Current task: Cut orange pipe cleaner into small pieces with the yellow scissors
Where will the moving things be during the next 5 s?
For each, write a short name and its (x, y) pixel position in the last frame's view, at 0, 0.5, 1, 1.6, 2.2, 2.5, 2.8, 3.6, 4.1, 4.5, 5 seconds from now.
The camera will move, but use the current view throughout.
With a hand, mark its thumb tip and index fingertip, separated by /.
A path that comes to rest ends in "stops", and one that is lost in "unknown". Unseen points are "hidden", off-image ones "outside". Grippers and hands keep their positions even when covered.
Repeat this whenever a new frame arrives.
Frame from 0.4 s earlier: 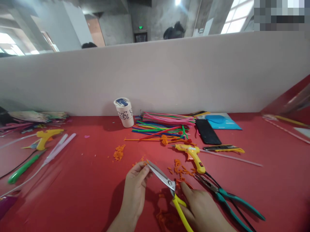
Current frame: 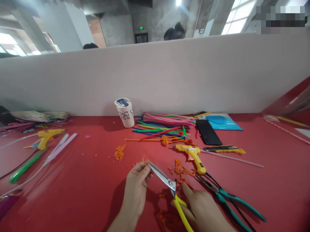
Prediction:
yellow-handled scissors: (174, 195) (174, 194) (182, 185) (190, 181) (191, 163) (198, 167) (191, 172) (183, 190) (190, 180) (183, 184) (180, 188)
small orange pipe cleaner piece: (147, 163) (147, 163) (160, 173) (176, 193) (150, 168) hidden hidden hidden hidden hidden hidden
small orange pipe cleaner piece: (162, 195) (162, 195) (162, 195) (162, 195) (162, 195) (162, 195) (161, 193) (175, 191) (161, 178) (176, 194) (176, 193)
left hand: (150, 167)/(151, 166) (150, 166)/(150, 166) (160, 174)/(161, 177) (177, 193)/(179, 198) (153, 171)/(153, 175) (150, 173)/(154, 170) (160, 195)/(164, 199) (174, 190)/(173, 192) (160, 179)/(163, 185) (169, 197)/(177, 199) (170, 196)/(176, 196)
right hand: (176, 199)/(181, 197) (175, 198)/(182, 198) (176, 189)/(183, 200) (175, 185)/(180, 195) (195, 171)/(196, 171) (198, 172)/(200, 173) (195, 177)/(196, 178) (174, 196)/(181, 197) (183, 191)/(188, 193) (182, 197)/(185, 196) (182, 199)/(186, 197)

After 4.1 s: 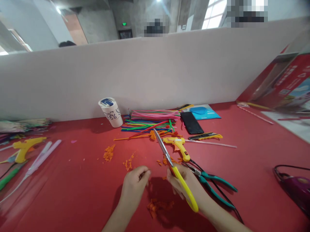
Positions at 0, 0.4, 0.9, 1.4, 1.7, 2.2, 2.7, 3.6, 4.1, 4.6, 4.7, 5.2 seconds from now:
yellow-handled scissors: (174, 168) (168, 173) (166, 177) (167, 177) (165, 182) (164, 185) (165, 185) (164, 182) (172, 173) (166, 178) (165, 181) (164, 184)
small orange pipe cleaner piece: (149, 171) (162, 183) (163, 182) (148, 169) (139, 160) (136, 160) (136, 160) (138, 161) (162, 183) (144, 165) (139, 161) (135, 160)
left hand: (149, 172)/(151, 177) (157, 187)/(163, 188) (158, 186)/(163, 185) (149, 170)/(148, 170) (139, 163)/(140, 164) (137, 163)/(137, 163) (137, 162)/(137, 162) (139, 163)/(139, 165) (164, 183)/(166, 186) (146, 167)/(146, 167) (141, 164)/(140, 164) (137, 163)/(138, 164)
right hand: (168, 179)/(172, 180) (168, 185)/(170, 183) (168, 186)/(171, 184) (166, 183)/(174, 182) (164, 188)/(171, 183) (167, 187)/(170, 182) (167, 187)/(172, 184) (166, 184)/(172, 185) (161, 181)/(166, 184) (165, 182)/(175, 184) (164, 187)/(174, 184) (163, 188)/(170, 182)

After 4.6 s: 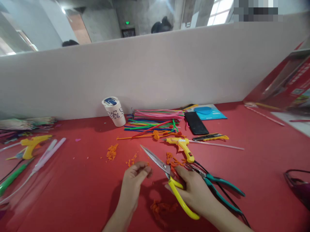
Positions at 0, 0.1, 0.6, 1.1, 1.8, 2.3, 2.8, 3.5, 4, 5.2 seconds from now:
yellow-handled scissors: (170, 179) (168, 182) (167, 184) (168, 185) (168, 184) (179, 176) (174, 176) (168, 186) stops
small orange pipe cleaner piece: (148, 165) (142, 161) (138, 160) (138, 160) (138, 160) (166, 184) (165, 181) (140, 160) stops
left hand: (149, 167)/(149, 168) (144, 164)/(144, 165) (140, 163)/(141, 164) (140, 163)/(141, 165) (139, 162)/(140, 164) (168, 187)/(168, 189) (162, 184)/(165, 188) (141, 164)/(142, 164) stops
right hand: (168, 183)/(179, 186) (168, 188)/(178, 185) (167, 189)/(174, 183) (170, 188)/(174, 182) (170, 187)/(177, 186) (165, 184)/(170, 185) (168, 181)/(173, 184) (169, 189)/(172, 185) (170, 189)/(172, 185) (166, 191)/(172, 187)

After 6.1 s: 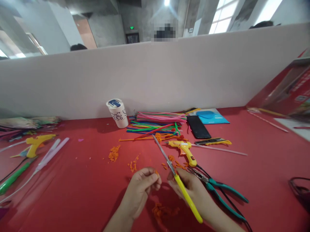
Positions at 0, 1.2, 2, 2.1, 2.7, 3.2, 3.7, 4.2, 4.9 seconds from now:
yellow-handled scissors: (176, 177) (169, 187) (168, 190) (168, 190) (173, 181) (181, 171) (188, 161) (185, 165) (174, 180)
small orange pipe cleaner piece: (157, 173) (145, 165) (141, 163) (141, 163) (150, 168) (165, 185) hidden hidden hidden
left hand: (158, 175)/(159, 177) (146, 168)/(145, 168) (143, 166)/(142, 164) (142, 166)/(143, 165) (152, 170)/(151, 172) (166, 185)/(165, 188) (144, 170)/(146, 171) (154, 201)/(160, 205) (164, 188)/(160, 183)
right hand: (168, 180)/(175, 186) (169, 194)/(175, 190) (171, 193)/(174, 188) (171, 193)/(174, 188) (170, 184)/(177, 190) (177, 177)/(181, 180) (190, 167)/(195, 169) (188, 170)/(191, 172) (177, 187)/(183, 189)

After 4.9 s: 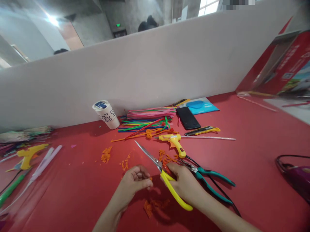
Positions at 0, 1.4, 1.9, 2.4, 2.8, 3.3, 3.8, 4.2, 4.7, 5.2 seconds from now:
yellow-handled scissors: (162, 173) (165, 175) (164, 182) (164, 182) (164, 182) (164, 182) (163, 180) (175, 172) (168, 178) (163, 181)
small orange pipe cleaner piece: (151, 180) (146, 169) (133, 161) (131, 162) (131, 162) (131, 162) (133, 161) (162, 185) (160, 182) (133, 162)
left hand: (151, 182)/(149, 178) (147, 172)/(146, 171) (135, 165)/(135, 163) (134, 164)/(134, 163) (134, 164)/(134, 163) (134, 164)/(133, 163) (135, 164)/(135, 164) (161, 190)/(162, 189) (159, 185)/(160, 185) (134, 165)/(134, 163)
right hand: (165, 180)/(171, 181) (161, 181)/(171, 181) (167, 185)/(169, 182) (167, 185)/(169, 181) (167, 184)/(168, 181) (169, 184)/(169, 181) (165, 183)/(171, 183) (161, 179)/(164, 182) (162, 182)/(170, 185) (163, 185)/(169, 182)

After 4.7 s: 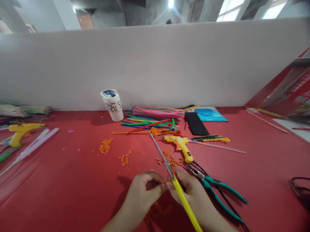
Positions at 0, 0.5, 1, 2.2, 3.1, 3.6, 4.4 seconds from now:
yellow-handled scissors: (174, 180) (166, 183) (165, 184) (177, 179) (177, 181) (167, 183) (166, 185)
small orange pipe cleaner piece: (165, 184) (137, 156) (136, 156) (162, 181) (165, 186) (136, 155) (135, 156)
left hand: (163, 186)/(165, 187) (138, 159)/(139, 157) (138, 159)/(138, 159) (162, 185)/(163, 187) (166, 189)/(170, 194) (137, 158)/(138, 160) (137, 158)/(139, 158)
right hand: (167, 184)/(175, 188) (166, 188)/(173, 186) (166, 187)/(172, 183) (166, 184)/(172, 188) (167, 187)/(173, 190) (164, 188)/(175, 189) (164, 188)/(175, 188)

